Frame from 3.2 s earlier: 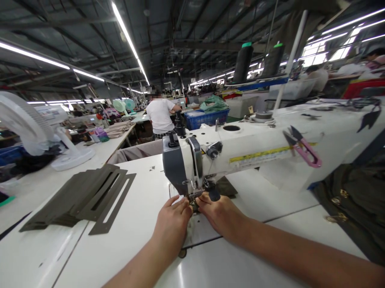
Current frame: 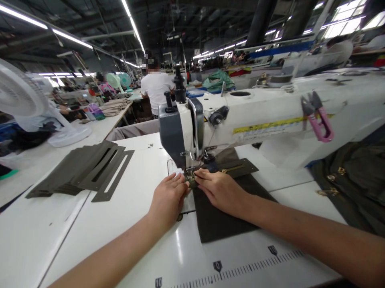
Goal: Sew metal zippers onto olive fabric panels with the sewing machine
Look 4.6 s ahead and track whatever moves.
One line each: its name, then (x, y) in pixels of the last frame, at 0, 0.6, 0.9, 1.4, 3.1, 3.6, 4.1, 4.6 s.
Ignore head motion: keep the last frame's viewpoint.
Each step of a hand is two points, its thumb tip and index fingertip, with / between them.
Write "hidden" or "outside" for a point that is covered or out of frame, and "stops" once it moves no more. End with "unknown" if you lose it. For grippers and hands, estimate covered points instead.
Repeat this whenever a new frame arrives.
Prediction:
olive fabric panel with metal zipper: (232, 200) (227, 194) (227, 193) (227, 194) hidden hidden hidden hidden
olive fabric panel with metal zipper: hidden hidden hidden hidden hidden outside (357, 213) (292, 254)
left hand: (188, 186)/(190, 189) (188, 183)/(188, 185) (187, 182)/(189, 183) (186, 184)/(189, 188) (203, 206)/(209, 190) unknown
right hand: (200, 185)/(195, 183) (199, 181)/(195, 182) (198, 179)/(194, 181) (199, 180)/(192, 181) (373, 266)/(337, 226) outside outside outside

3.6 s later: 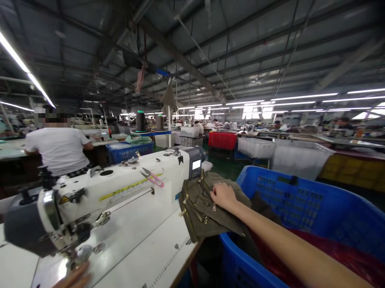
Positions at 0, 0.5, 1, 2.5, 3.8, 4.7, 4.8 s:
olive fabric panel with metal zipper: (208, 210) (161, 231) (140, 284) outside outside outside outside
right hand: (210, 191)/(215, 192) (178, 267)/(177, 278) outside (135, 243)/(138, 245) outside/(85, 275) outside outside

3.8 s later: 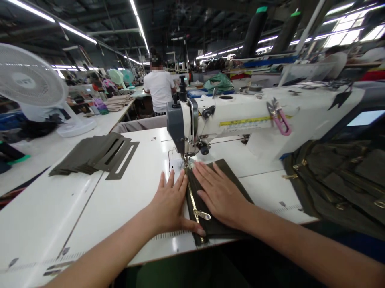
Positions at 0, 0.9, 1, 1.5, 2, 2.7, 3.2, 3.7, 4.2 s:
olive fabric panel with metal zipper: (220, 200) (216, 203) (217, 200) (215, 198) (218, 199) (220, 203) (223, 205) (226, 203) (224, 191)
slotted olive fabric strip: (124, 160) (124, 160) (124, 160) (152, 186) (158, 216) (163, 213) (188, 209) (191, 209) (181, 203)
left hand: (206, 234)/(188, 176) (201, 237)/(189, 179) (192, 232)/(184, 176) (168, 231)/(159, 199) (133, 261)/(159, 218) (156, 199)/(169, 191) (173, 192)/(182, 183) (180, 190)/(188, 187) (178, 191)/(186, 181)
right hand: (202, 190)/(196, 171) (197, 196)/(190, 194) (193, 196)/(188, 180) (192, 200)/(185, 182) (194, 191)/(187, 174) (199, 193)/(191, 181) (200, 198)/(188, 182) (200, 191)/(188, 178) (193, 189)/(185, 174)

